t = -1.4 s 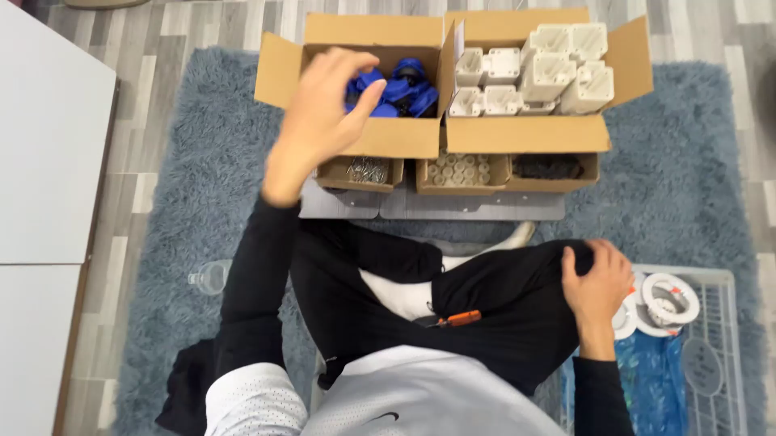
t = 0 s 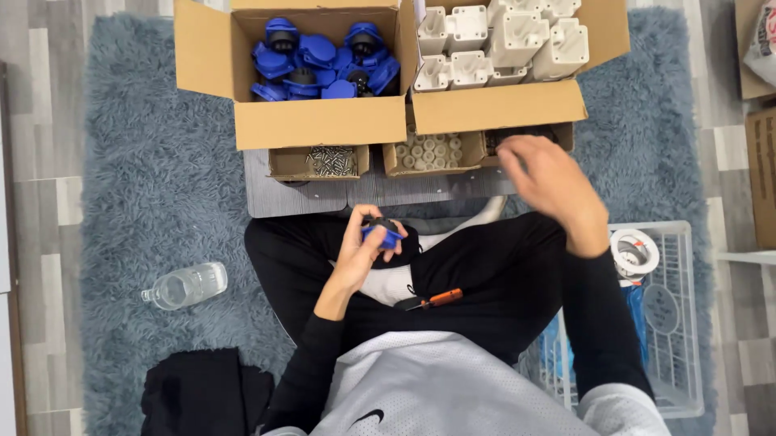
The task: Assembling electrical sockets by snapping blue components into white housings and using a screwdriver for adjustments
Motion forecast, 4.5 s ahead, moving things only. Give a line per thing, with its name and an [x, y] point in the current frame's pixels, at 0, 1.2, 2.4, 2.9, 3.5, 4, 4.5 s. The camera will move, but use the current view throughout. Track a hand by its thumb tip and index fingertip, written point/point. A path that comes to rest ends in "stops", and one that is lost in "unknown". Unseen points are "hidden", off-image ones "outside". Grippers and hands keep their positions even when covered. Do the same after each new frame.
blue socket insert with black core: [381, 233] [411, 205] stops
black rubber gasket: hidden hidden [439, 239] [437, 239] [432, 241] [425, 222] [417, 211]
left hand: [379, 226]/[376, 216] [429, 222]/[412, 191] [428, 245]/[430, 242] [425, 240]/[432, 238] [421, 242]/[426, 240] [412, 226]/[414, 228] [408, 214]/[411, 214]
right hand: [504, 153]/[501, 154] [493, 144]/[510, 133] [452, 236]/[447, 231] [444, 244]/[441, 237] [443, 243]/[440, 242] [439, 224]/[435, 224] [429, 209]/[427, 207]

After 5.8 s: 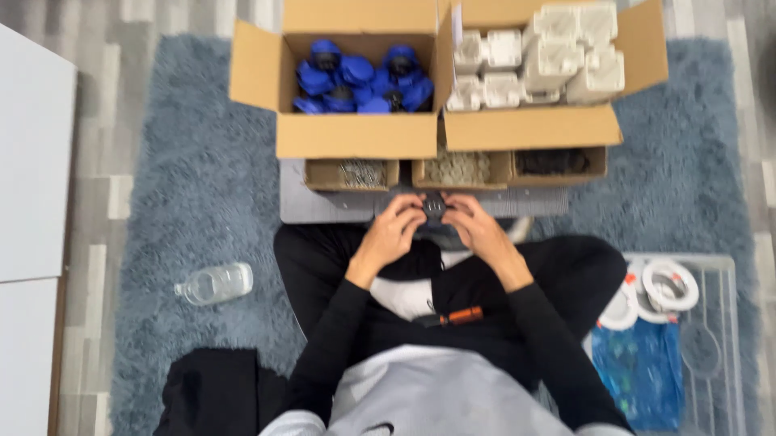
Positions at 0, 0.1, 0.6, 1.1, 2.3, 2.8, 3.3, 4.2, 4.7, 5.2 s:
blue socket insert with black core: [434, 207] [433, 204] [428, 204] [432, 222] [406, 252] [439, 275] [440, 272] [422, 277] [409, 275] [399, 271]
white socket housing: [553, 65] [553, 65] [553, 65] [553, 65] [458, 263] [455, 273] [454, 277] [422, 271] [411, 269] [406, 265]
left hand: [423, 217]/[424, 218] [423, 214]/[423, 214] [440, 224]/[418, 187] [435, 244]/[421, 202] [420, 271]/[399, 225] [443, 286]/[437, 257] [443, 290]/[433, 258] [425, 273]/[429, 239] [423, 272]/[416, 243] [416, 265]/[413, 240]
right hand: [449, 216]/[444, 216] [450, 217]/[445, 218] [451, 213]/[439, 214] [463, 210]/[460, 210] [446, 278]/[460, 234] [436, 281]/[445, 240] [437, 280]/[445, 243] [424, 286]/[430, 252] [429, 275]/[419, 247] [450, 208]/[434, 188]

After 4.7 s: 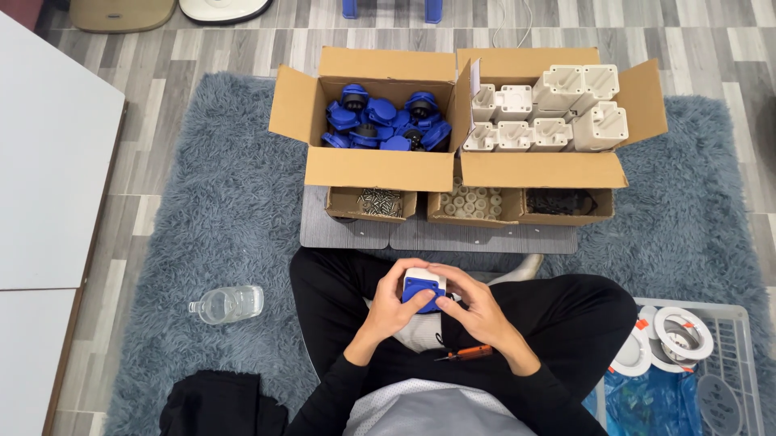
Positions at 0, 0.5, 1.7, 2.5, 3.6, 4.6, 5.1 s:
blue socket insert with black core: [421, 294] [411, 289] [408, 291] [405, 284] [403, 282] [436, 301] [431, 282]
white socket housing: [424, 281] [419, 276] [418, 279] [415, 274] [411, 270] [436, 282] [437, 270]
white cable gland: hidden hidden hidden [481, 200] [433, 276] hidden hidden
left hand: [433, 295]/[426, 268] [426, 287]/[424, 265] [428, 289]/[421, 267] [424, 281]/[418, 261] [422, 276]/[416, 258] [458, 305]/[439, 271] [452, 285]/[441, 259]
right hand: [439, 297]/[430, 271] [460, 229]/[445, 213] [470, 200]/[471, 181] [479, 210]/[472, 195] [440, 284]/[434, 277] [456, 269]/[445, 285] [457, 294]/[450, 316]

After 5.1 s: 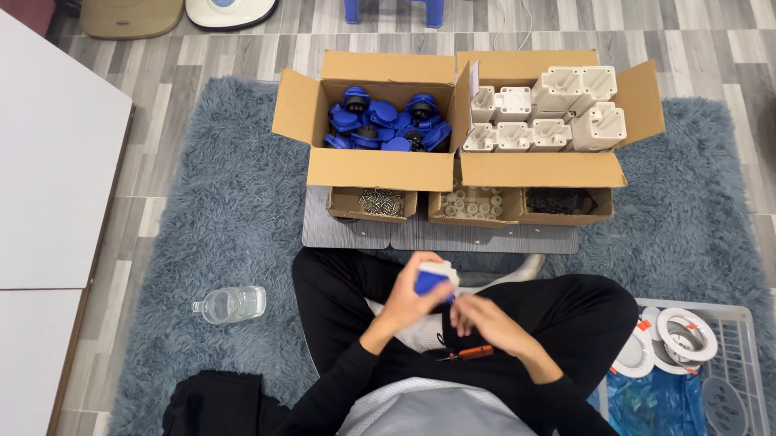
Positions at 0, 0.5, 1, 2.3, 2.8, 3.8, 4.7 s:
blue socket insert with black core: [433, 285] [430, 255] [434, 247] [446, 238] stops
white socket housing: [439, 272] [431, 256] [434, 249] [445, 242] stops
orange-handled screwdriver: [467, 352] [457, 356] [457, 356] [425, 181] [463, 191] [510, 206] [508, 207]
small metal screw: hidden hidden hidden hidden [393, 187] [405, 205] [403, 220]
left hand: [454, 288]/[442, 262] [439, 269]/[430, 235] [446, 259]/[429, 231] [416, 251]/[406, 234] [400, 210]/[390, 190] [401, 210]/[402, 202] [396, 220]/[401, 216]
right hand: [459, 297]/[452, 320] [470, 352]/[470, 350] [464, 363]/[461, 350] [431, 204]/[445, 196] [486, 212]/[507, 203] [547, 217]/[568, 210] [537, 219]/[565, 208]

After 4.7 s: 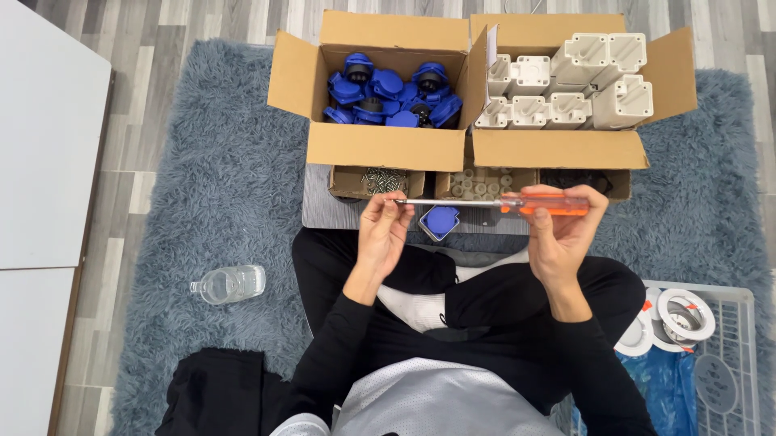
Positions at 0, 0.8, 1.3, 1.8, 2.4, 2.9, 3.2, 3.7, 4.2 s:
orange-handled screwdriver: [514, 203] [540, 187] [504, 196] [492, 191] [496, 192] [489, 190] [489, 193] [487, 187] [481, 197]
small metal screw: [396, 201] [457, 208] [456, 216] stops
left hand: [389, 199]/[394, 194] [440, 245]/[432, 216] [448, 238]/[443, 211] stops
right hand: [540, 207]/[570, 196] [554, 183]/[600, 148] [503, 197]/[524, 155] [469, 186]/[488, 144] [472, 187]/[485, 149] [482, 200]/[478, 156] [466, 191]/[483, 150] [470, 188]/[478, 149] [483, 208]/[468, 165]

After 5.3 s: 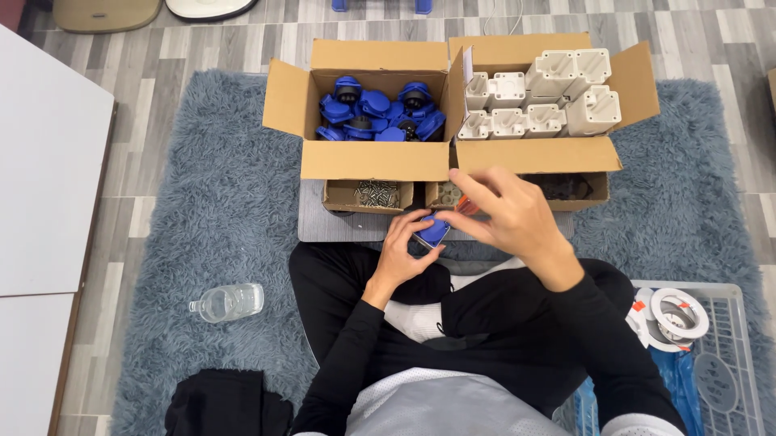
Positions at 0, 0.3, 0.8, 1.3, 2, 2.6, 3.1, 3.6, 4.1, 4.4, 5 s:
orange-handled screwdriver: [464, 205] [470, 208] [473, 197] [457, 190] [447, 192] [495, 194] [508, 196] [527, 196] [518, 190] [501, 183] [470, 183]
small metal screw: hidden hidden hidden hidden hidden [391, 192] [397, 198] [423, 220] [452, 216] [443, 211] [441, 214]
left hand: [443, 244]/[433, 220] [443, 244]/[434, 220] [444, 246]/[434, 221] [435, 248]/[434, 225] [452, 246]/[423, 225] [394, 197]/[396, 185] [393, 200]/[402, 193] [421, 224]/[429, 218] [445, 250]/[436, 218] [444, 247]/[431, 216] [446, 244]/[437, 223]
right hand: [443, 208]/[449, 172] [479, 215]/[451, 177] [456, 201]/[466, 163] [463, 197]/[486, 181] [443, 195]/[451, 186] [520, 198]/[547, 187] [538, 199]/[565, 187] [545, 193]/[587, 150] [528, 190]/[559, 154] [507, 185]/[532, 148] [468, 189]/[467, 150]

